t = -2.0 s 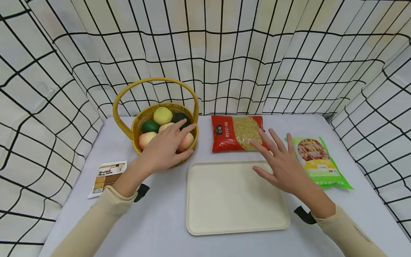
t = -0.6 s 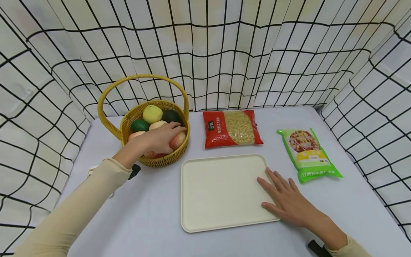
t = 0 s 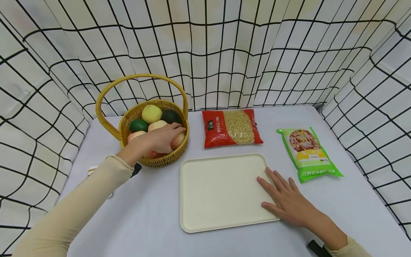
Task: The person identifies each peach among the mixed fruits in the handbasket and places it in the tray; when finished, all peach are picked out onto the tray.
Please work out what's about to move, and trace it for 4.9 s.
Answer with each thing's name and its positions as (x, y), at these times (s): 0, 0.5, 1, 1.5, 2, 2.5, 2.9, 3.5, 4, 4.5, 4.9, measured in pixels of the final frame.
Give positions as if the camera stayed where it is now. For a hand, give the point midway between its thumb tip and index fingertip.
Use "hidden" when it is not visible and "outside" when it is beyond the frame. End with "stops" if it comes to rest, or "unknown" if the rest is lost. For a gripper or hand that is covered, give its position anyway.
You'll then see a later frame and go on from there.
pale yellow-pink peach: (177, 139) (177, 139) (176, 139) (176, 139) (174, 130) (178, 136) (194, 164) (200, 194) (202, 206) (199, 207) (194, 208)
left hand: (172, 139) (172, 138) (173, 137) (173, 137) (171, 130) (175, 137) (192, 165) (199, 195) (200, 207) stops

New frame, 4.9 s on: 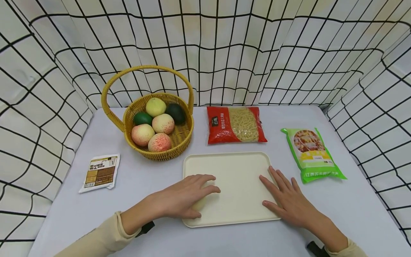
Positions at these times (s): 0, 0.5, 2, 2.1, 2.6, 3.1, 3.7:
left hand: (203, 203) (205, 203) (167, 121) (166, 121) (165, 124) (167, 120) (165, 125)

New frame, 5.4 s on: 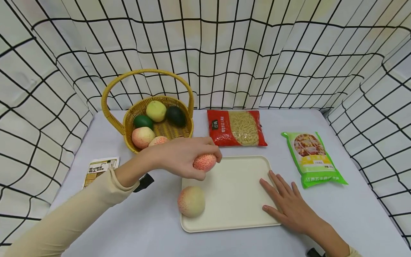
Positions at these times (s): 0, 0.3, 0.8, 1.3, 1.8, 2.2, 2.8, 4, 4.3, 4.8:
red speckled peach: (204, 161) (217, 171) (242, 186) (248, 200) (246, 204) (247, 202) hidden (243, 184) stops
left hand: (203, 168) (216, 178) (239, 194) (245, 206) (242, 209) (243, 207) (243, 206) (217, 161) (184, 141) (149, 133)

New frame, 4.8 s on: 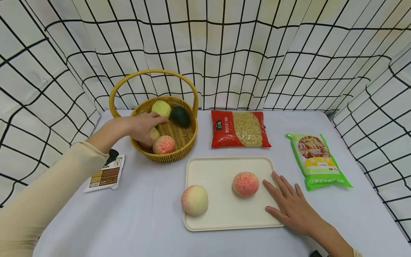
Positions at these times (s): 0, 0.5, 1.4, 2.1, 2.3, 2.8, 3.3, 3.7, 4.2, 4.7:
cream and pink peach: (150, 136) (150, 137) (150, 140) (158, 133) (164, 137) (173, 141) (188, 153) (198, 163) (203, 171) (203, 171)
left hand: (155, 132) (150, 139) (150, 144) (157, 140) (163, 143) (173, 147) (188, 160) (198, 172) (203, 176) (203, 176)

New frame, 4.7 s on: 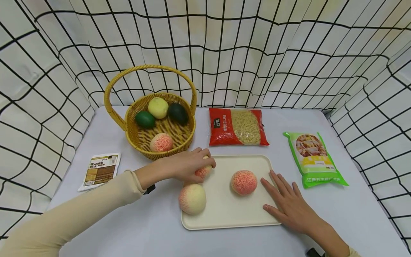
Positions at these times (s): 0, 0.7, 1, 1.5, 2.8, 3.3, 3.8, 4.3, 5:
pink speckled peach: (161, 143) (161, 143) (161, 143) (161, 143) (162, 143) (164, 142) (164, 135) (178, 140) (220, 177)
left hand: (200, 174) (202, 172) (202, 172) (202, 165) (165, 142) (165, 147) (165, 140) (178, 146) (219, 185)

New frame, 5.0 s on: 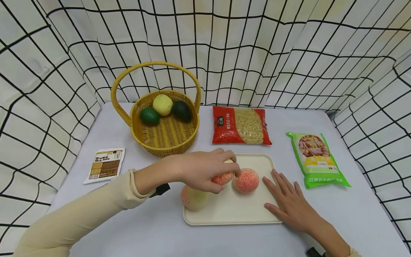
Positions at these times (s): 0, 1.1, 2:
pink speckled peach: (223, 173) (247, 212) (250, 211)
left hand: (222, 181) (240, 218) (247, 215)

